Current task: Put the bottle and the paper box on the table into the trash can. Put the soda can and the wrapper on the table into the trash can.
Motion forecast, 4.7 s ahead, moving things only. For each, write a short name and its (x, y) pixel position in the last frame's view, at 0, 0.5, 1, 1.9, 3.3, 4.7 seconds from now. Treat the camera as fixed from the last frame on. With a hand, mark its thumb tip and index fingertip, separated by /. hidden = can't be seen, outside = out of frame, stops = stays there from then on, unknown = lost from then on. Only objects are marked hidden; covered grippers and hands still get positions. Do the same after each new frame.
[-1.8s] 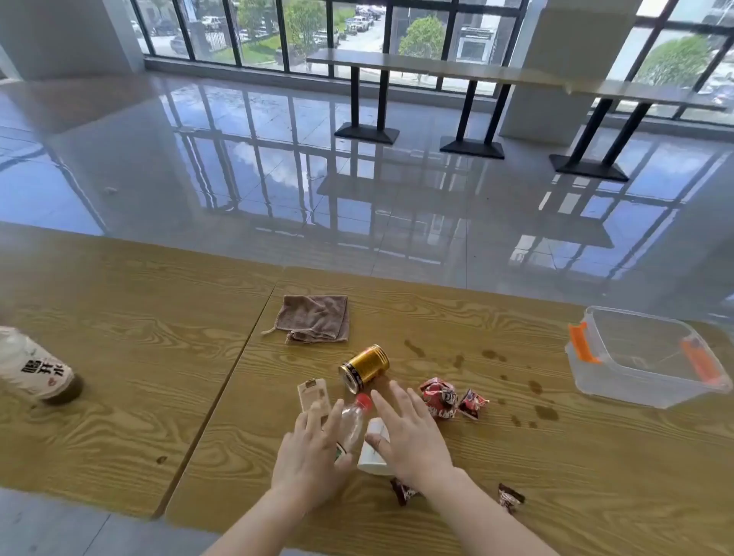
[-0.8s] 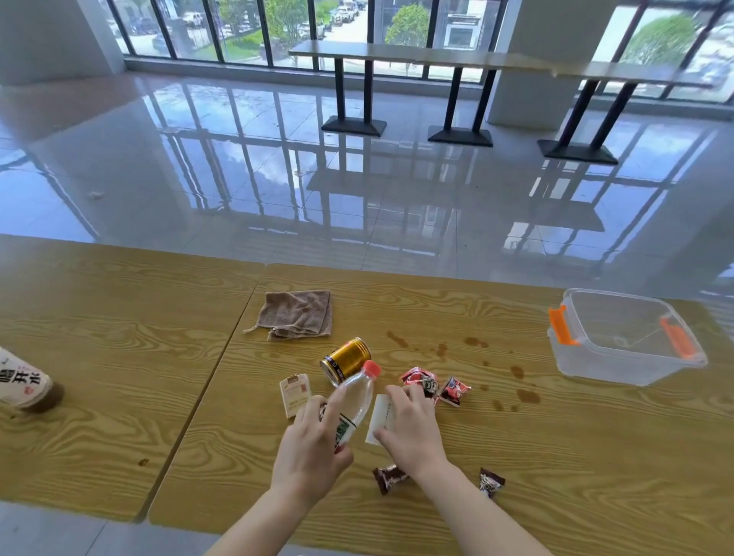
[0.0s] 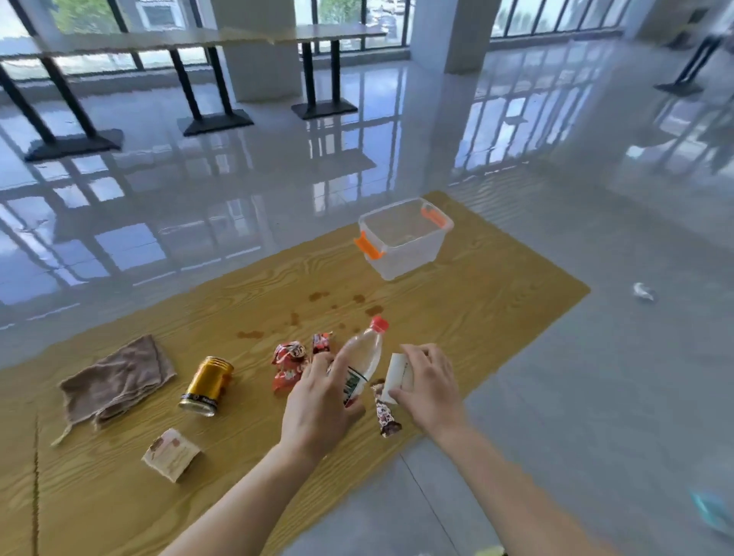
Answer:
clear plastic bottle with red cap: (359, 361) (567, 489) outside outside hidden hidden
white paper box: (397, 377) (584, 513) outside outside outside outside
left hand: (361, 403)/(351, 343) (557, 531)/(563, 459) outside outside (601, 555)/(597, 507) (197, 455)/(181, 415)
right hand: (391, 389)/(403, 344) (569, 525)/(595, 492) outside outside outside/(634, 545) (246, 414)/(249, 377)

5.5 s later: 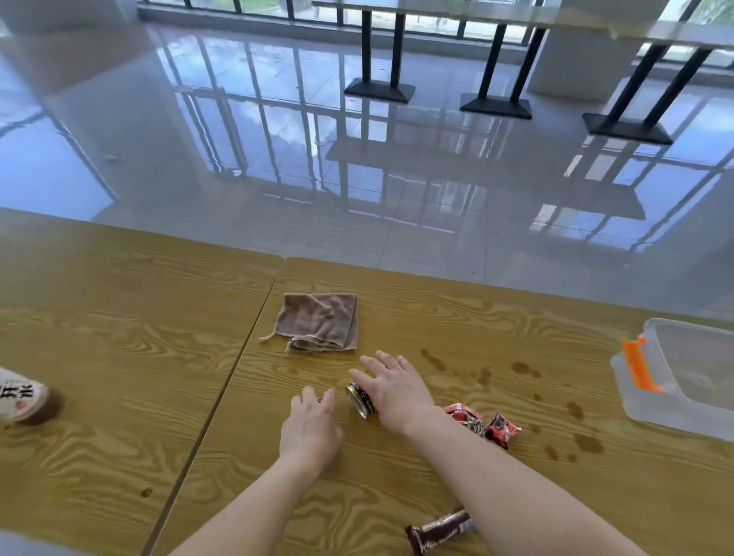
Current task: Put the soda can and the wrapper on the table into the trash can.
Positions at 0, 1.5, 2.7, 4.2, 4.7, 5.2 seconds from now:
gold soda can: (364, 398) (496, 535) outside outside stops
left hand: (332, 418)/(331, 396) (446, 495)/(449, 485) outside outside outside outside
right hand: (382, 396)/(352, 363) (505, 555)/(518, 495) outside outside outside outside

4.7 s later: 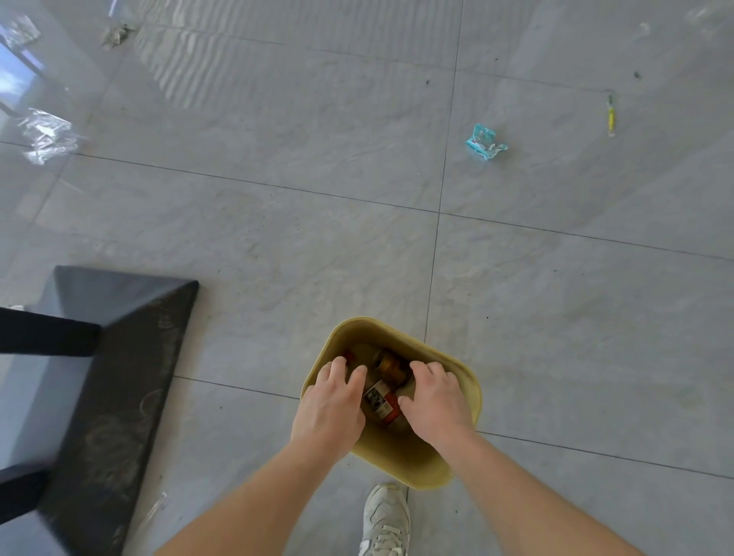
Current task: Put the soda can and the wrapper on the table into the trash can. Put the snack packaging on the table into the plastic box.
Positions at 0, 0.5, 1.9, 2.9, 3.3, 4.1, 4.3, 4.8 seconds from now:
left hand: (359, 400)/(363, 364) (338, 396)/(339, 352) unknown
right hand: (399, 388)/(412, 358) (389, 387)/(400, 348) unknown

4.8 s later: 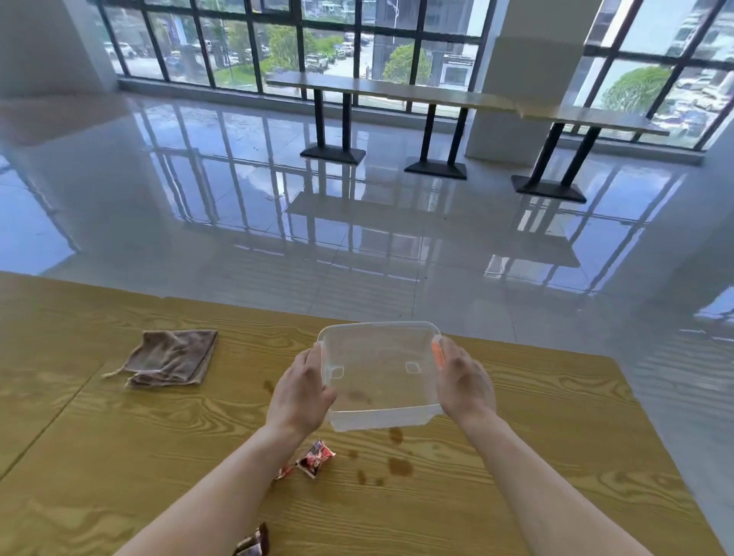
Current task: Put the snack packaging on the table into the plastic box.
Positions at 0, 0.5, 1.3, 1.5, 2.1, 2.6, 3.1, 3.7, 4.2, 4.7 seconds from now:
clear plastic box with orange latches: (380, 374) (245, 386) (113, 457) (118, 460) (113, 463) stops
dark brown snack bar: (251, 545) (251, 545) (251, 545) (251, 545) (251, 545) (251, 545) (245, 551) (242, 534) (232, 506) (158, 469)
small red snack packet: (315, 457) (315, 457) (315, 457) (315, 457) (315, 457) (315, 457) (312, 462) (319, 470) (319, 452) (275, 419)
left hand: (328, 387)/(323, 346) (171, 423)/(160, 381) (12, 513)/outside (24, 518)/outside (24, 505)/outside (152, 518)/(158, 471) outside/(236, 524) (220, 540)/(235, 531) (219, 521)/(232, 494) (163, 483)/(169, 454)
right hand: (439, 352)/(438, 349) (304, 356)/(300, 331) (177, 409)/(175, 386) (183, 416)/(179, 390) (167, 421)/(185, 382) (245, 407)/(246, 376) (303, 480)/(307, 433) (319, 471)/(316, 469) (316, 458)/(313, 453) (263, 429)/(263, 419)

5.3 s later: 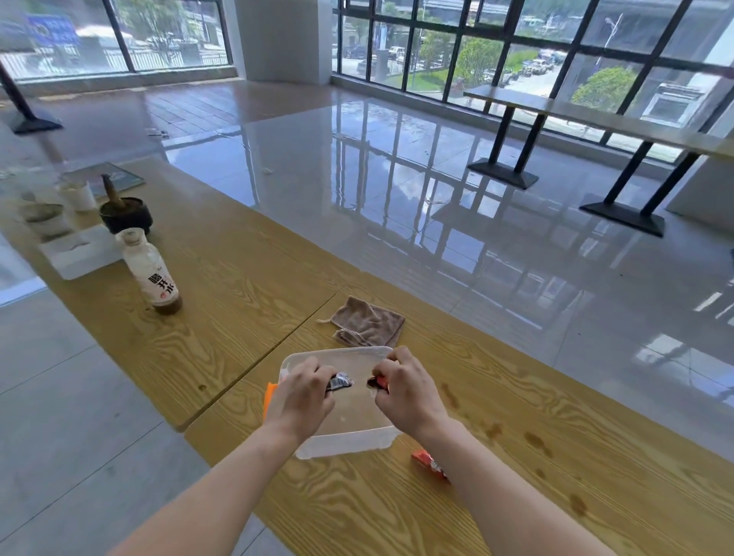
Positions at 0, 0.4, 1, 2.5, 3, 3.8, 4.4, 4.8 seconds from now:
dark brown snack bar: (336, 382) (333, 389) (341, 410) stops
small red snack packet: (377, 383) (366, 387) (371, 402) (371, 402) (371, 402) (371, 402) hidden hidden
large red snack bag: (429, 462) (429, 462) (429, 462) (451, 460) (466, 424) (378, 385) (352, 389) (363, 393)
brown and white snack bar: hidden hidden hidden outside (466, 495) (341, 392) (318, 416) (318, 416)
left hand: (329, 389)/(334, 374) (333, 390)/(334, 372) (359, 402)/(360, 380) outside/(439, 547) (419, 487)/(439, 466) (320, 399)/(331, 389) (305, 404)/(322, 395) (286, 401)/(285, 363)
right hand: (380, 383)/(378, 370) (371, 382)/(361, 363) (400, 390)/(391, 370) (460, 473)/(445, 448) (465, 437)/(456, 406) (379, 395)/(365, 366) (361, 396)/(347, 372) (395, 388)/(387, 365)

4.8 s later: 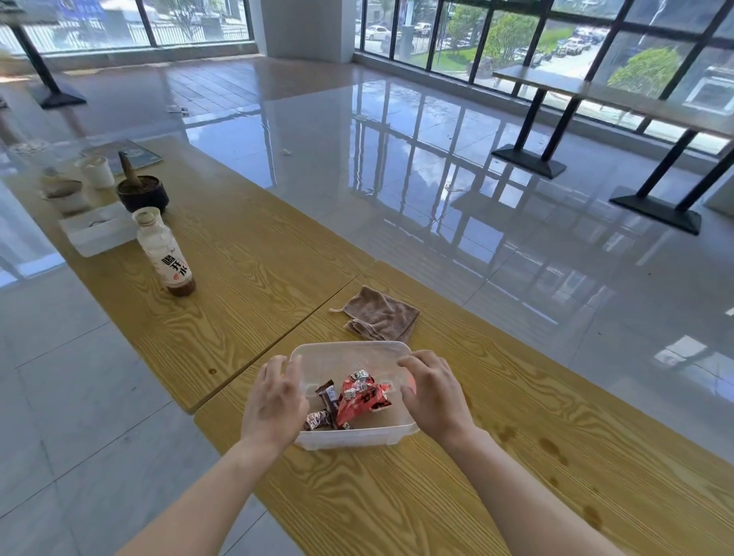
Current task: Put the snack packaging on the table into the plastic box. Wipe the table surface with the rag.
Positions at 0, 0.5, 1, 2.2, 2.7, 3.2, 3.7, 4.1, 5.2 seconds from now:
clear plastic box with orange latches: (352, 393) (350, 394) (375, 391) (728, 544) outside outside outside outside outside
left hand: (294, 393)/(295, 354) (294, 394)/(292, 366) (319, 384)/(320, 369) (639, 472)/(645, 458) outside outside outside outside (653, 422)/(644, 366)
right hand: (406, 387)/(399, 362) (399, 385)/(413, 355) (439, 387)/(442, 355) outside outside outside outside outside outside

